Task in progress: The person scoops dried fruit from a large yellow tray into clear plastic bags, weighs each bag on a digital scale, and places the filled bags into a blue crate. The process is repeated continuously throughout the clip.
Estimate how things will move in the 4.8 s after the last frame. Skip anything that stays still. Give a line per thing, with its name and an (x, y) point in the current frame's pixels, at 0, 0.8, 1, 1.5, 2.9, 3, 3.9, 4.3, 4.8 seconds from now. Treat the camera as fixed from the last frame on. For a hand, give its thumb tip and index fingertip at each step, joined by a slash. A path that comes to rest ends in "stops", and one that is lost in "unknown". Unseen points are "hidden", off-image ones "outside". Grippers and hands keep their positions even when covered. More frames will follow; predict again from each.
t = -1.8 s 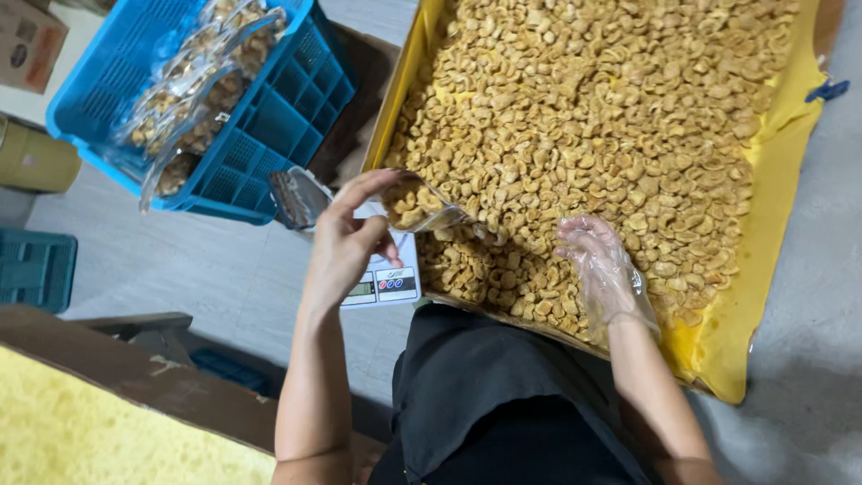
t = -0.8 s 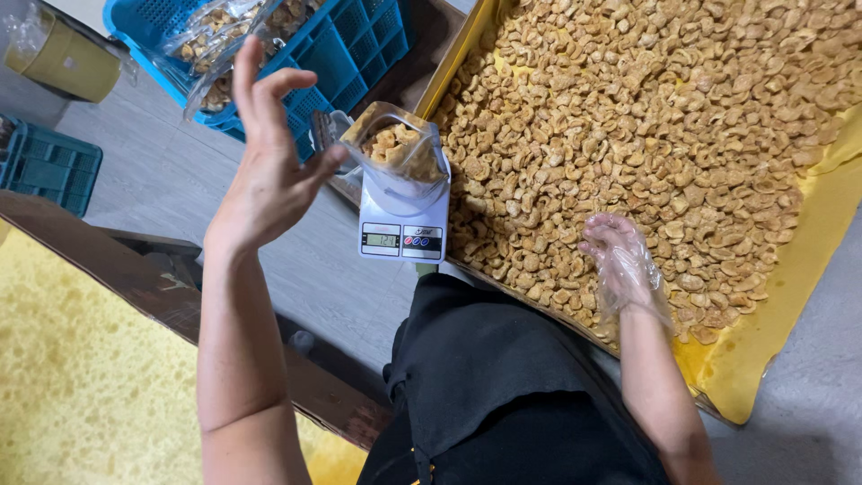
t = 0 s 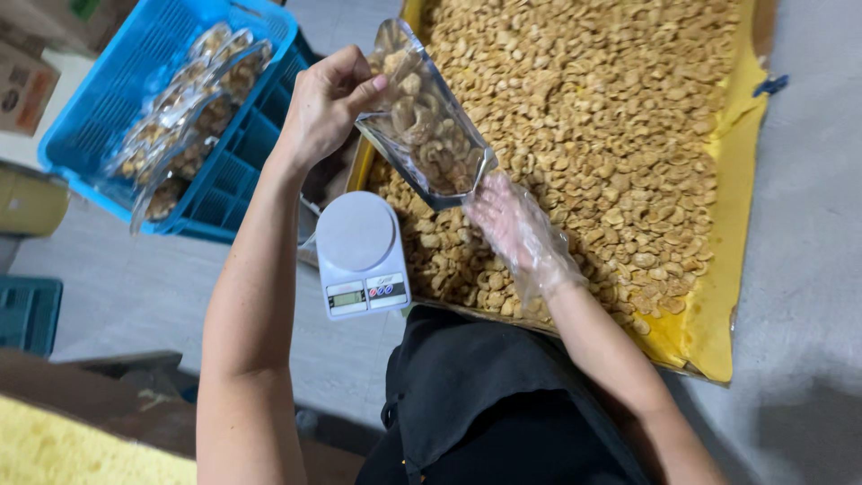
clear plastic pouch of dried fruit: (424, 124) (517, 121) (528, 111) (528, 122) (521, 237) (518, 241) (501, 249) (506, 249) (484, 245)
left hand: (383, 80)/(363, 89) (530, 72)/(520, 88) (526, 70)/(514, 82) (529, 69)/(526, 76) (531, 173)/(510, 177) (513, 170)/(501, 181) (532, 178)/(519, 177) (468, 195)/(467, 193) (452, 179)/(460, 164)
right hand: (502, 176)/(480, 179) (541, 166)/(518, 166) (556, 155)/(529, 151) (552, 165)/(522, 153) (545, 172)/(530, 168) (547, 163)/(522, 163) (535, 181)/(534, 192) (534, 188)/(524, 184) (503, 175)/(488, 173)

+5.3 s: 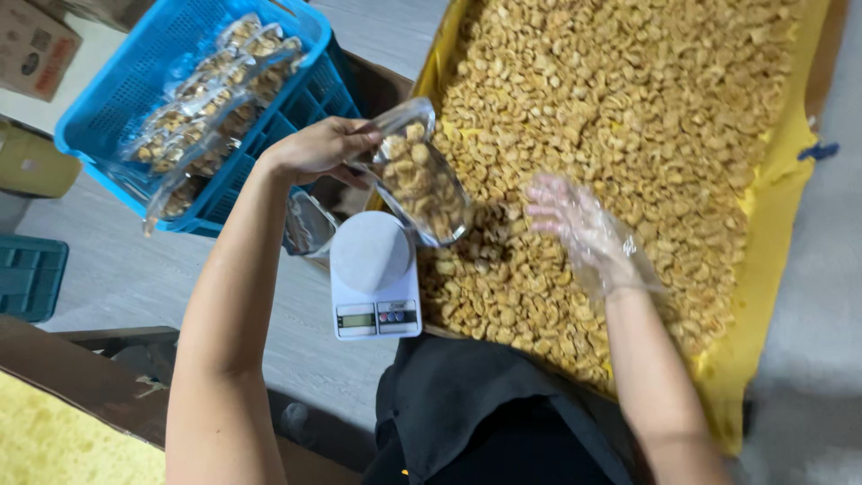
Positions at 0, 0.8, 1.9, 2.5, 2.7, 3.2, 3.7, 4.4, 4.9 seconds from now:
clear plastic pouch of dried fruit: (418, 175) (320, 58) (301, 47) stops
clear plastic pouch with silver back: hidden hidden hidden hidden hidden (293, 215) (410, 191) (564, 238) (586, 269)
left hand: (379, 135)/(390, 132) (300, 58)/(302, 23) (552, 272)/(561, 260) (267, 215)/(244, 206) (273, 213)/(261, 214) (283, 210)/(281, 213) (480, 232)/(466, 233) (597, 290)/(602, 289) (602, 321)/(626, 288)
right hand: (561, 191)/(543, 181) (534, 196)/(523, 195) (441, 266)/(432, 224) (475, 254)/(486, 225) (483, 265)/(494, 240) (468, 260)/(475, 241) (471, 223)/(466, 223) (607, 291)/(600, 290) (629, 296)/(618, 291)

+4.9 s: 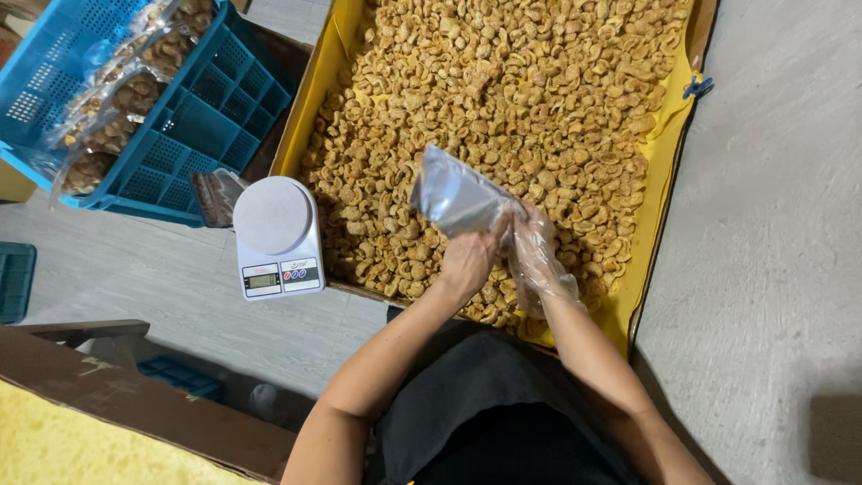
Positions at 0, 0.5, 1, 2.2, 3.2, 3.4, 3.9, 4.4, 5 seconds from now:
clear plastic pouch with silver back: (465, 195) (472, 164) (438, 202) (433, 191) (426, 161) (425, 154) (296, 83) (278, 112) (311, 141)
left hand: (485, 243)/(500, 206) (464, 222)/(468, 176) (377, 167)/(376, 167) (401, 164)/(396, 175) (385, 144)/(390, 149) (403, 172)/(410, 164) (275, 112)/(288, 62) (257, 138)/(260, 91) (282, 161)/(295, 116)
right hand: (508, 215)/(500, 214) (488, 212)/(484, 234) (477, 223)/(495, 210) (455, 210)/(462, 200) (450, 169)/(452, 162) (422, 157)/(420, 134) (370, 126)/(386, 104) (389, 239)/(394, 206) (417, 236)/(410, 213)

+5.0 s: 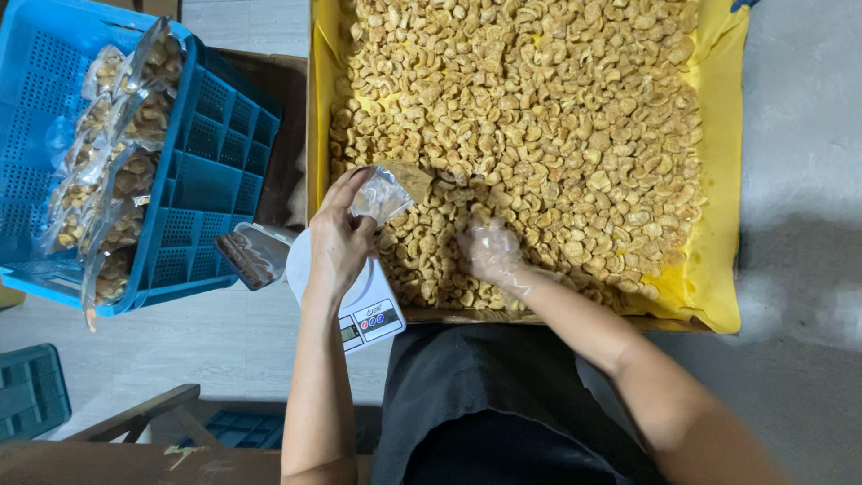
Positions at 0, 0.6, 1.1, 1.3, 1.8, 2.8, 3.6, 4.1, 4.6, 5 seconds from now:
clear plastic pouch with silver back: (388, 193) (480, 202) (529, 192) (532, 192) (522, 197) (456, 209) (528, 200) (540, 188) (488, 208) (444, 227)
handful of dried fruit: hidden (553, 213) (577, 166) (557, 184) hidden hidden hidden hidden hidden hidden
handful of dried fruit: hidden hidden hidden hidden hidden hidden (601, 178) (544, 186) hidden hidden
left hand: (362, 224)/(365, 171) (463, 222)/(465, 174) (527, 218)/(516, 166) (533, 217)/(519, 159) (509, 215)/(510, 166) (434, 223)/(440, 181) (534, 220)/(525, 163) (546, 210)/(534, 153) (479, 227)/(493, 183) (438, 237)/(438, 210)
right hand: (485, 247)/(469, 224) (561, 203)/(537, 175) (616, 153)/(606, 127) (581, 156)/(578, 132) (563, 150)/(532, 161) (512, 282)/(513, 267) (646, 172)/(633, 132) (628, 132)/(632, 119) (582, 171)/(586, 161) (506, 174)/(534, 131)

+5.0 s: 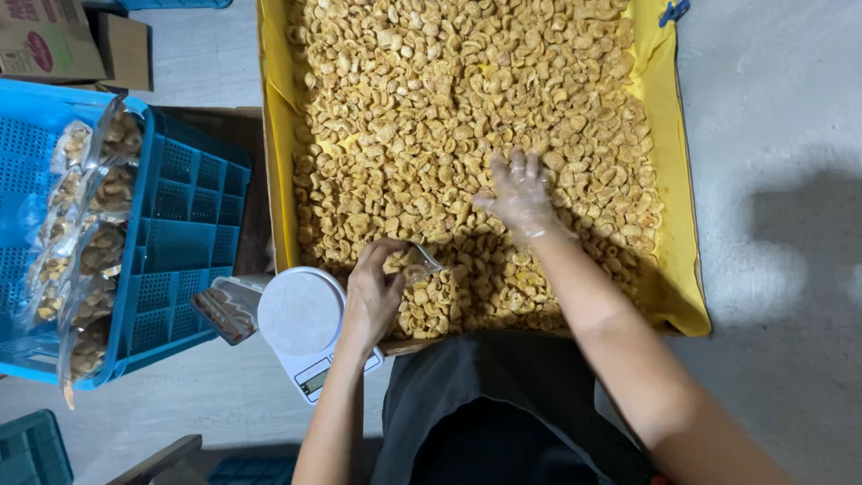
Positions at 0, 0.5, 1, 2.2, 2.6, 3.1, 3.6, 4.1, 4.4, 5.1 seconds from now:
clear plastic pouch with silver back: (409, 263) (406, 264) (426, 240) (505, 230) (460, 220) (458, 224) (464, 226) (480, 229) (479, 239) (463, 238)
few pieces of dried fruit: hidden hidden hidden hidden hidden hidden (526, 234) (524, 185) hidden hidden
left hand: (404, 273)/(402, 246) (387, 285)/(388, 246) (411, 263)/(415, 219) (484, 236)/(492, 213) (450, 246)/(448, 202) (452, 242)/(451, 202) (445, 247)/(453, 199) (455, 245)/(473, 207) (467, 247)/(482, 210) (436, 255)/(458, 213)
right hand: (472, 200)/(494, 155) (471, 254)/(466, 221) (515, 275)/(495, 239) (599, 205)/(571, 175) (506, 292)/(509, 270) (503, 287)/(506, 260) (522, 243)/(517, 213) (543, 225)/(537, 196) (518, 231)/(493, 211) (513, 294)/(500, 282)

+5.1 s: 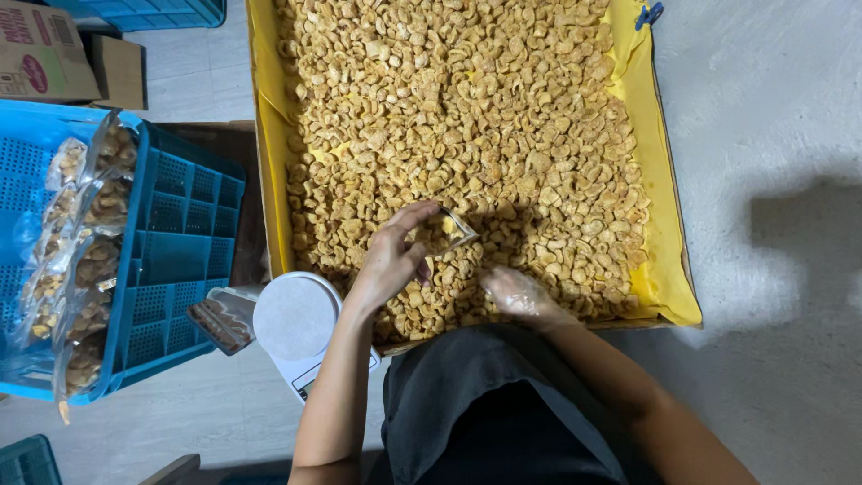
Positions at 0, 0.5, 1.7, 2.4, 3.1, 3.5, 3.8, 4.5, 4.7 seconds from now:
clear plastic pouch with silver back: (446, 232) (447, 231) (216, 336) (197, 354) (313, 250) (418, 188) (419, 211) (457, 183) (466, 176)
left hand: (420, 249)/(440, 208) (427, 248)/(438, 207) (178, 368)/(160, 326) (215, 392)/(140, 347) (240, 225)/(231, 228) (381, 196)/(388, 184) (377, 246)/(422, 227) (362, 232)/(384, 199) (419, 249)/(419, 178)
right hand: (502, 289)/(488, 278) (503, 235)/(493, 232) (491, 306)/(486, 290) (445, 267)/(438, 225) (407, 260)/(391, 239) (473, 215)/(450, 196) (476, 225)/(467, 228) (503, 210)/(485, 194) (508, 216)/(493, 194)

